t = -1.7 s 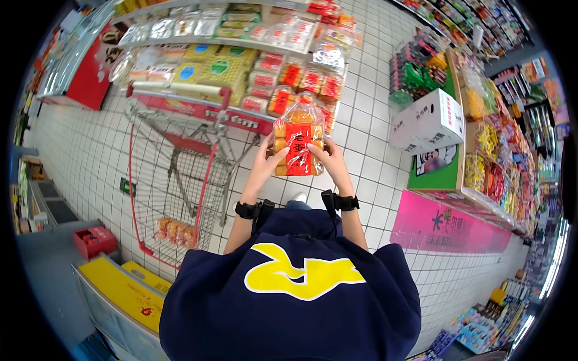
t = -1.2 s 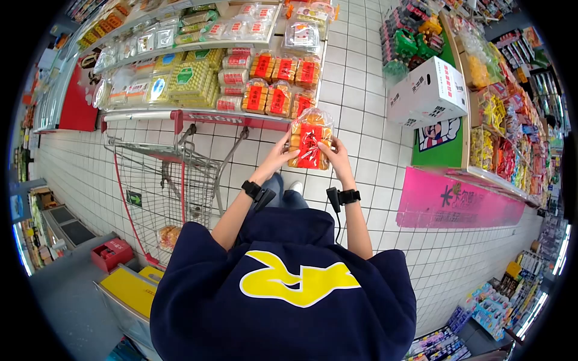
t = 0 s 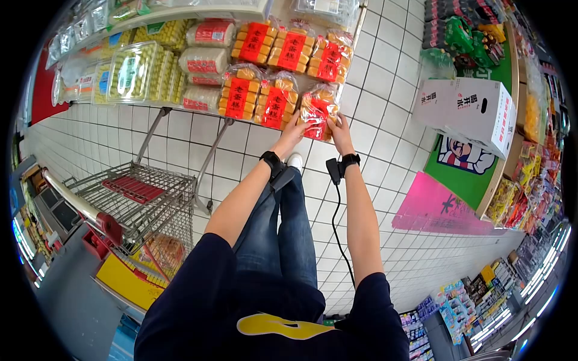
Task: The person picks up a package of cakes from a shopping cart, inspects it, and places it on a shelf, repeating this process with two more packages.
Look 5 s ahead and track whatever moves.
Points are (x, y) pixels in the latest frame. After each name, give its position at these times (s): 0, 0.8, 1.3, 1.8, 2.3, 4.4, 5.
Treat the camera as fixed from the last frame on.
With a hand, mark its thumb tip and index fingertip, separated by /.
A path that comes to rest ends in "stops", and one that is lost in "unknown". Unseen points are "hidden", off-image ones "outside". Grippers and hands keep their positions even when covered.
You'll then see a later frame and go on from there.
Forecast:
red-labeled bag of cakes: (318, 115) (318, 112) (306, 132) stops
red-labeled bag of cakes: (171, 268) (171, 268) (171, 268) (171, 268) (171, 268) (176, 252) (175, 253)
left hand: (310, 121)/(301, 111) (308, 121)/(300, 109) (299, 139)/(303, 132) (224, 257)/(227, 253) (197, 288)/(199, 283) (171, 261)/(173, 258) (167, 259)/(171, 255)
right hand: (328, 118)/(334, 110) (325, 117)/(333, 113) (364, 132)/(360, 128) (346, 217)/(344, 212) (208, 239)/(213, 233) (165, 247)/(170, 244) (165, 251)/(168, 251)

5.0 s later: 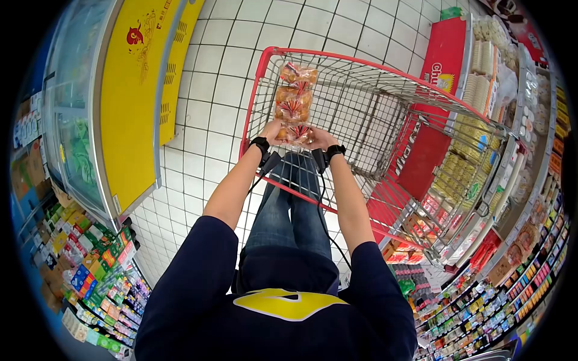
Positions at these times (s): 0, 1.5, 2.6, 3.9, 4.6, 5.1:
red-labeled bag of cakes: (294, 134) outside (394, 336) (406, 339) (422, 327) (438, 298)
left hand: (282, 117)/(285, 121) outside/(315, 333) (376, 315)/(396, 279) (405, 333)/(418, 322) (423, 323)/(433, 313) (440, 295)/(444, 284)
right hand: (304, 125)/(299, 126) (372, 334)/(429, 281) (390, 327)/(428, 298) (398, 338)/(406, 332) (414, 326)/(417, 320) (431, 297)/(430, 293)

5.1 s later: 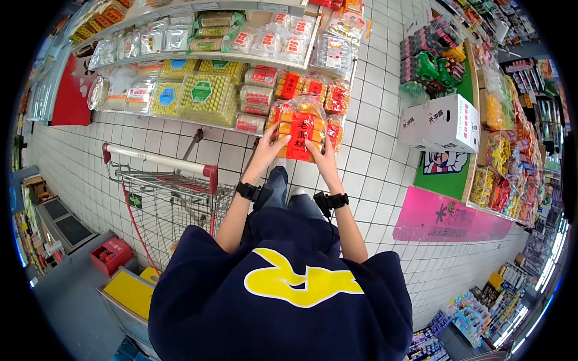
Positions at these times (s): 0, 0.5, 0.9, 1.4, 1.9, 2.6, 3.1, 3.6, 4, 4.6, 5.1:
red-labeled bag of cakes: (300, 132) (291, 110) (293, 99) (291, 89) stops
left hand: (289, 136)/(283, 122) (286, 115)/(278, 108) (285, 104)/(282, 97) (280, 92)/(280, 86) (279, 94)/(278, 85) (279, 93)/(278, 85) (279, 92)/(278, 85) (278, 91)/(279, 85) (276, 131)/(276, 121) (245, 169)/(243, 160) (230, 253)/(226, 248)
right hand: (308, 141)/(319, 127) (296, 113)/(304, 105) (298, 103)/(301, 101) (297, 91)/(305, 87) (296, 88)/(304, 85) (296, 87)/(302, 84) (297, 87)/(301, 87) (310, 95)/(308, 92) (325, 130)/(322, 126) (296, 138)/(292, 132) (227, 217)/(222, 214)

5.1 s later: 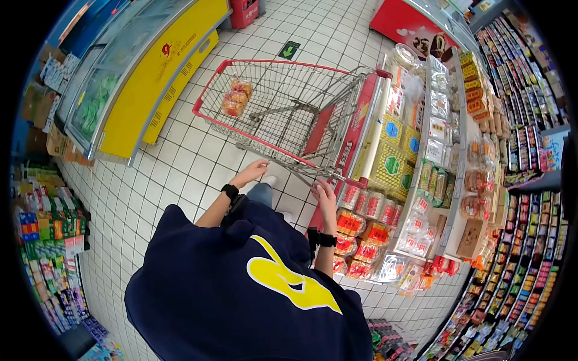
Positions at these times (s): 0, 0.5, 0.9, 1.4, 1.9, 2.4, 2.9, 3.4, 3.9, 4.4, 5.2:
red-labeled bag of cakes: (234, 106) (234, 106) (234, 106) (234, 106) (234, 106) (234, 106) (235, 100) (239, 60) (236, 57) (247, 60) (283, 87)
left hand: (267, 168)/(269, 163) (245, 139)/(249, 135) (217, 108)/(222, 107) (215, 90)/(216, 93) (223, 103)/(220, 103) (224, 104)/(228, 101) (229, 101)/(228, 96) (231, 58)/(231, 46) (223, 39)/(226, 33) (224, 50)/(230, 42) (265, 71)/(273, 66)
right hand: (320, 185)/(318, 178) (289, 150)/(288, 145) (260, 115)/(262, 114) (250, 95)/(250, 98) (244, 106)/(252, 109) (231, 104)/(243, 99) (232, 99)/(238, 93) (242, 51)/(255, 51) (237, 59)/(259, 37) (251, 60)/(275, 49) (286, 89)/(311, 88)

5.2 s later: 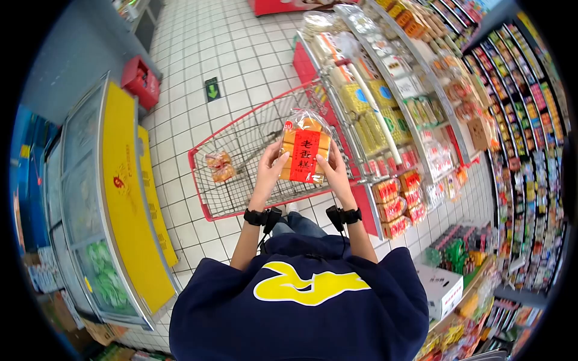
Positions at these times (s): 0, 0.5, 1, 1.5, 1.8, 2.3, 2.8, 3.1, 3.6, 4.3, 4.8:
red-labeled bag of cakes: (304, 152) (366, 165) (424, 203) (447, 232) (445, 231) (444, 214) (430, 207) (421, 205) (420, 198) stops
left hand: (288, 155)/(284, 141) (356, 163)/(356, 148) (422, 199)/(423, 187) (448, 228)/(450, 217) (448, 227)/(449, 217) (448, 210)/(448, 205) (433, 205)/(433, 198) (426, 202)/(424, 196) (424, 195)/(420, 190) (418, 202)/(420, 192) (415, 202)/(418, 193)
right hand: (320, 156)/(331, 137) (381, 174)/(391, 163) (433, 214)/(441, 207) (455, 242)/(458, 238) (452, 242)/(454, 240) (450, 222)/(451, 222) (433, 213)/(433, 215) (424, 210)/(423, 212) (424, 204)/(425, 206) (417, 203)/(420, 204) (415, 207)/(414, 208)

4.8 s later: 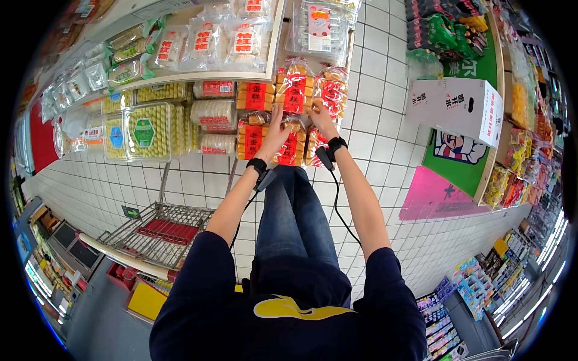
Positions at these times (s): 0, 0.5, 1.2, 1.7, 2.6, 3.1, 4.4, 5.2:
red-labeled bag of cakes: (191, 272) (191, 272) (191, 272) (191, 272) (191, 272) (191, 272) (193, 274) (182, 333)
left hand: (292, 124)/(281, 102) (288, 166)/(291, 162) (245, 294)/(244, 289) (249, 324)/(249, 321) (222, 335)/(219, 332) (203, 320)/(200, 316) (198, 285)/(194, 280) (188, 345)/(180, 341)
right hand: (309, 108)/(313, 102) (347, 161)/(344, 161) (320, 247)/(318, 244) (237, 319)/(238, 312) (188, 333)/(190, 325) (181, 326)/(177, 317) (193, 278)/(184, 272) (178, 340)/(170, 332)

